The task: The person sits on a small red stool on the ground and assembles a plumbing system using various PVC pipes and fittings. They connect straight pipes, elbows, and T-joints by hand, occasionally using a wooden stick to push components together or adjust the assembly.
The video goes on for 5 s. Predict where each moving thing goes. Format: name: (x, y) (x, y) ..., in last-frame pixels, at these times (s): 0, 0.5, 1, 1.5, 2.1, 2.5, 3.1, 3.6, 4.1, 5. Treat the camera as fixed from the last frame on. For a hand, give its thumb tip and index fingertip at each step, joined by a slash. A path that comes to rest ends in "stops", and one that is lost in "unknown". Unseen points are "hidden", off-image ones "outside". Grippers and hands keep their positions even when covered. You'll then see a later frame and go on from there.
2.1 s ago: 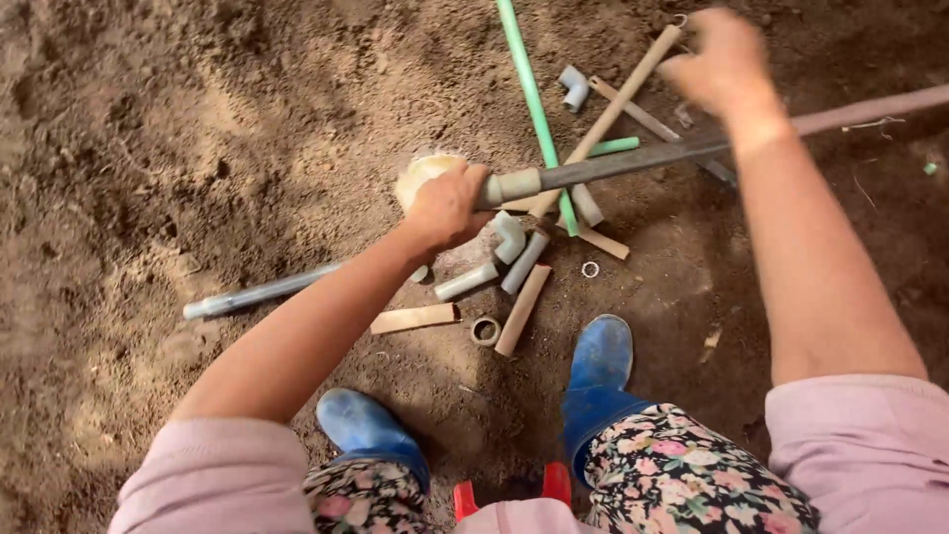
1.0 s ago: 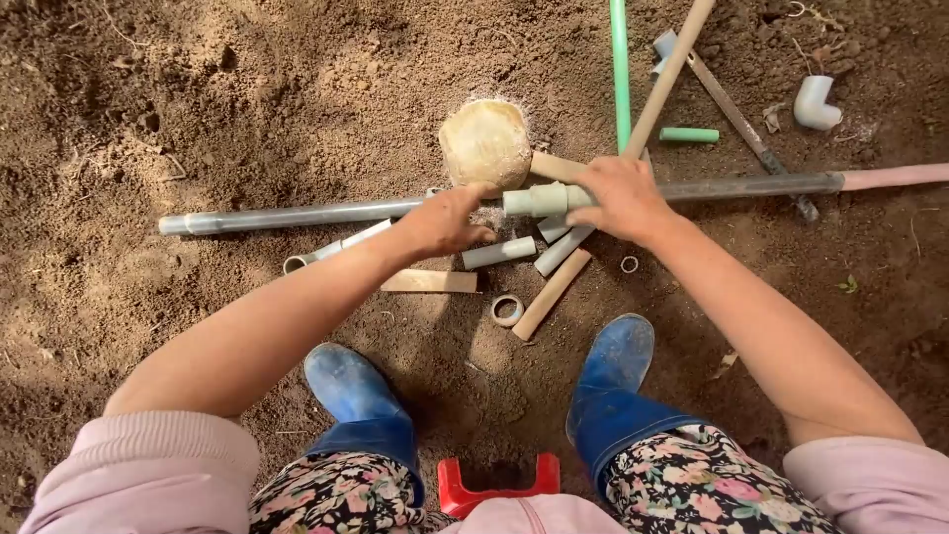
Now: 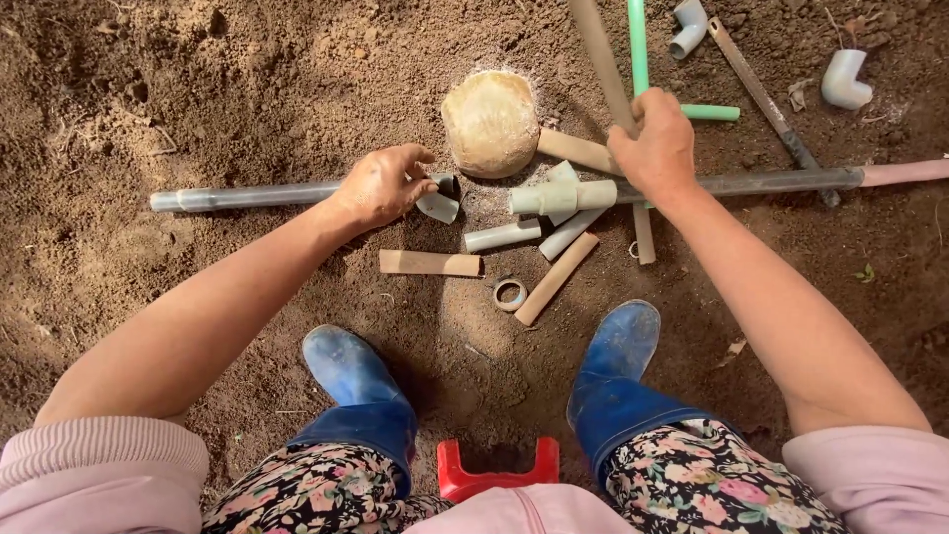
long gray PVC pipe with threaded end: (301, 193) (301, 193) (301, 193) (301, 193) (303, 198) (305, 200) (308, 173) (346, 194) (293, 153) (293, 153)
long bent tan pipe: (601, 52) (529, 92) stops
left hand: (430, 188)/(435, 161) (438, 198)/(441, 179) (519, 227)/(510, 189) (490, 229)/(498, 194) (357, 240)/(339, 211) (365, 225)/(354, 197) (341, 201)/(326, 181) (392, 208)/(387, 199) (379, 189)/(352, 175) (452, 243)/(451, 220)
right hand: (616, 132)/(631, 123) (613, 208)/(572, 151) (605, 215)/(591, 184) (607, 217)/(599, 184) (599, 216)/(599, 173) (604, 219)/(598, 179) (597, 215)/(581, 181) (608, 217)/(587, 179) (605, 212)/(584, 169) (586, 284)/(583, 280)

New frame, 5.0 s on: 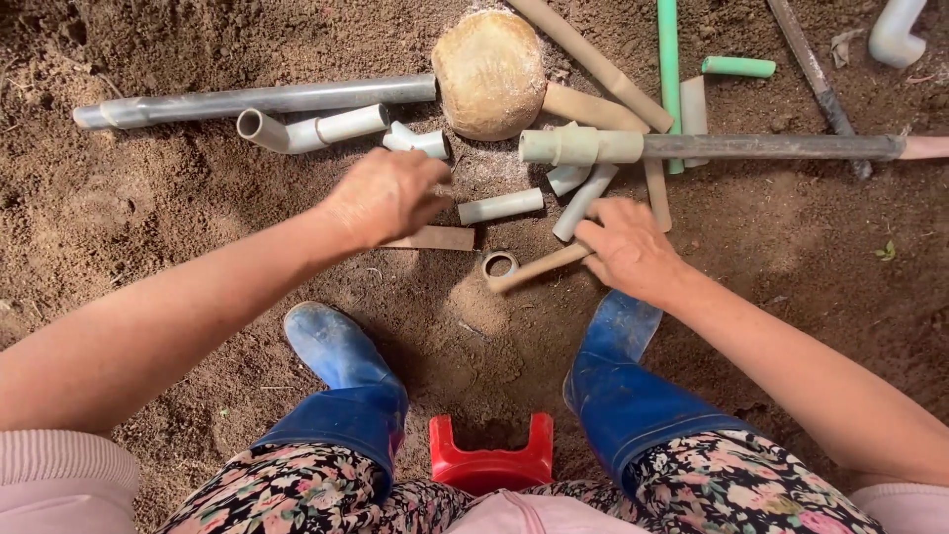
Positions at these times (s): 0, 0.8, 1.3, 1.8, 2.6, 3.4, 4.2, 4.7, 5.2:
short tan pipe: (546, 264) (416, 155) (409, 148) (409, 153) (415, 164) stops
thin short tan pipe: (657, 193) (657, 182) (608, 249) (577, 272) stops
short gray PVC pipe: (694, 117) (694, 117) (694, 117) (696, 117) (525, 139) (478, 137) (420, 231) (361, 286) (361, 286)
left hand: (441, 207)/(441, 181) (407, 175)/(408, 157) (400, 172)/(403, 150) (400, 166)/(399, 158) (507, 154)/(507, 115) (464, 149)/(459, 125) (407, 229)/(414, 211) (413, 198)/(398, 182) (404, 243)/(391, 227)
right hand: (587, 253)/(585, 249) (639, 204)/(666, 191) (608, 253)/(613, 240) (679, 107)/(711, 74) (556, 169)/(558, 109) (565, 164)/(547, 123) (572, 161)/(537, 117) (571, 164)/(538, 118) (570, 168)/(546, 121)

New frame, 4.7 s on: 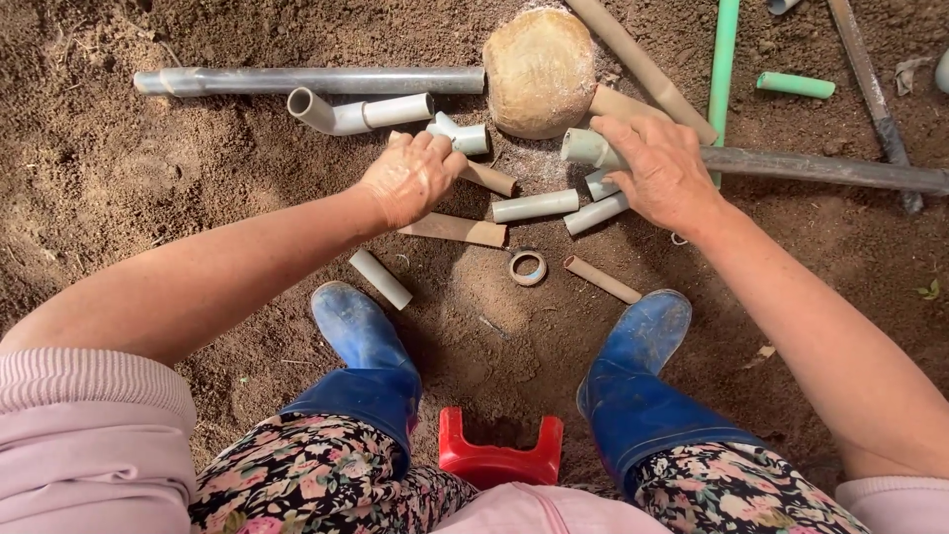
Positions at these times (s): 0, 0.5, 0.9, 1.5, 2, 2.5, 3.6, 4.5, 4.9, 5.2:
long dark pipe with pale coupling: (753, 163) (757, 166) (777, 174) stops
long bent tan pipe: (623, 44) (623, 44) (623, 44) (623, 44) (623, 44) (619, 20) (432, 172) (540, 186) (528, 235) hidden
short gray PVC pipe: (599, 214) (599, 214) (609, 211) (604, 238) (526, 246) stops
left hand: (451, 192)/(438, 175) (437, 235)/(426, 218) (448, 219)/(433, 200) (459, 216)/(448, 203) (455, 214)/(446, 201) (473, 189)/(464, 177) (543, 189)/(533, 181) (586, 174)/(581, 168) (639, 110)/(622, 134) outside
right hand: (613, 172)/(585, 124) (611, 176)/(593, 127) (617, 218)/(599, 214) (598, 249)/(607, 228) (638, 165)/(633, 162) (695, 132)/(703, 112) (572, 190)/(567, 162) (609, 136)/(603, 122) (685, 37)/(693, 52) unknown

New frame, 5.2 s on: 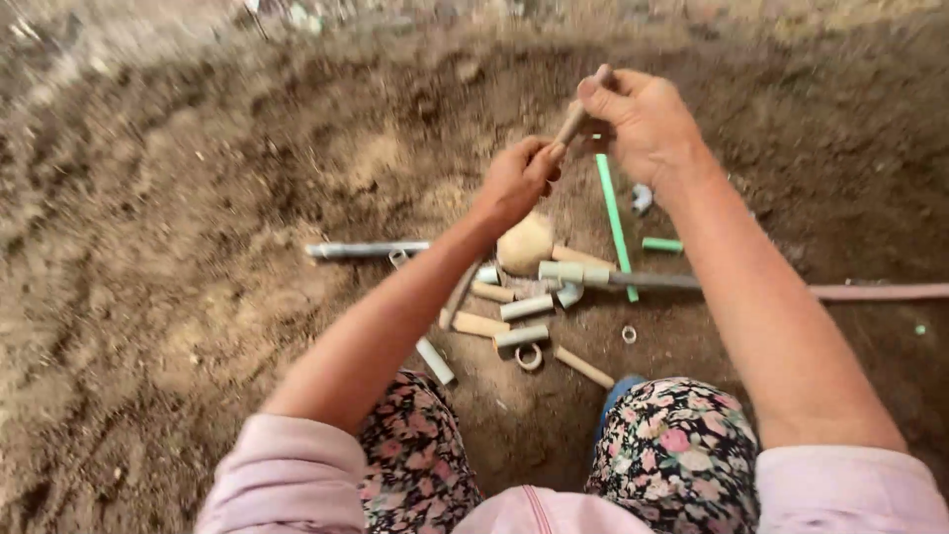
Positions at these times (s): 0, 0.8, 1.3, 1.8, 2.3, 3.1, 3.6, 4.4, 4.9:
long bent tan pipe: (519, 193) (540, 210) (527, 198) (538, 201) (555, 206) (568, 186) (559, 181) stops
left hand: (560, 150)/(565, 160) (562, 189)/(562, 194) (549, 184)/(555, 194) (558, 189)/(564, 195) (570, 189)/(578, 204) (568, 207)/(574, 218) (565, 191)/(569, 205) (563, 192)/(572, 205) (562, 194)/(565, 211)
right hand: (581, 92)/(585, 98) (578, 146)/(583, 139) (544, 143)/(558, 141) (541, 158)/(554, 151) (568, 155)/(573, 154) (567, 158)/(570, 152) (555, 167)/(560, 153) (556, 164)/(566, 150) (546, 176)/(558, 162)

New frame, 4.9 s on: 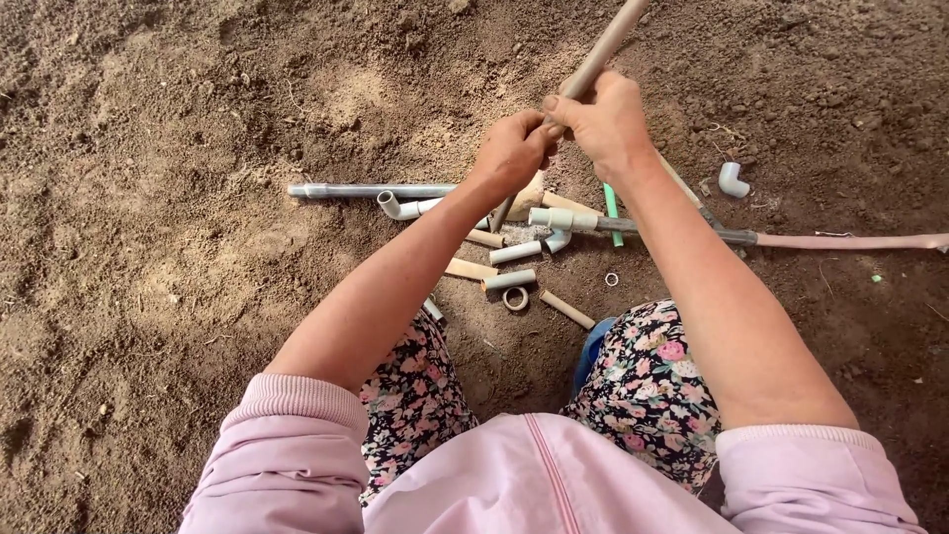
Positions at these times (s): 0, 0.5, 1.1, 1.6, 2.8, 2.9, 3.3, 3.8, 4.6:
long bent tan pipe: (555, 116) (568, 107) (577, 99) (561, 110) (562, 113) (563, 113) (557, 117) stops
right hand: (546, 105)/(558, 91) (555, 103)/(567, 88) (564, 86)/(573, 73) (551, 105)/(564, 87) (551, 109)/(562, 94) (546, 117)/(558, 103) (546, 106)/(560, 91) (547, 115)/(562, 95) (547, 104)/(558, 92)

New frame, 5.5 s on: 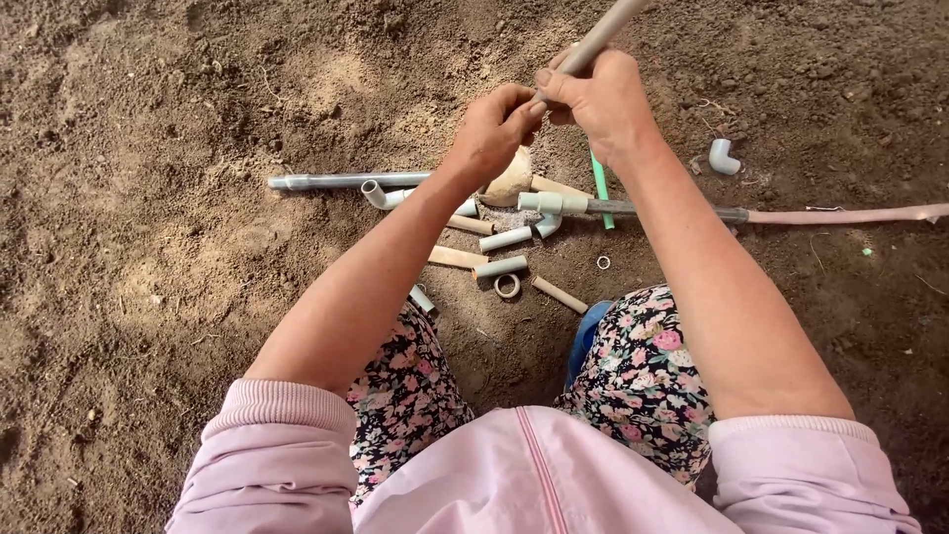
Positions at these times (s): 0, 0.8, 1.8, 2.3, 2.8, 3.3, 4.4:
long bent tan pipe: (537, 101) (536, 99) (521, 107) (524, 127) (514, 121) (502, 139) (517, 135)
right hand: (535, 77)/(545, 72) (535, 78)/(543, 72) (535, 77)/(542, 68) (540, 83)/(545, 77) (544, 59)/(550, 56) (537, 68)/(550, 69) (573, 19)/(587, 48)

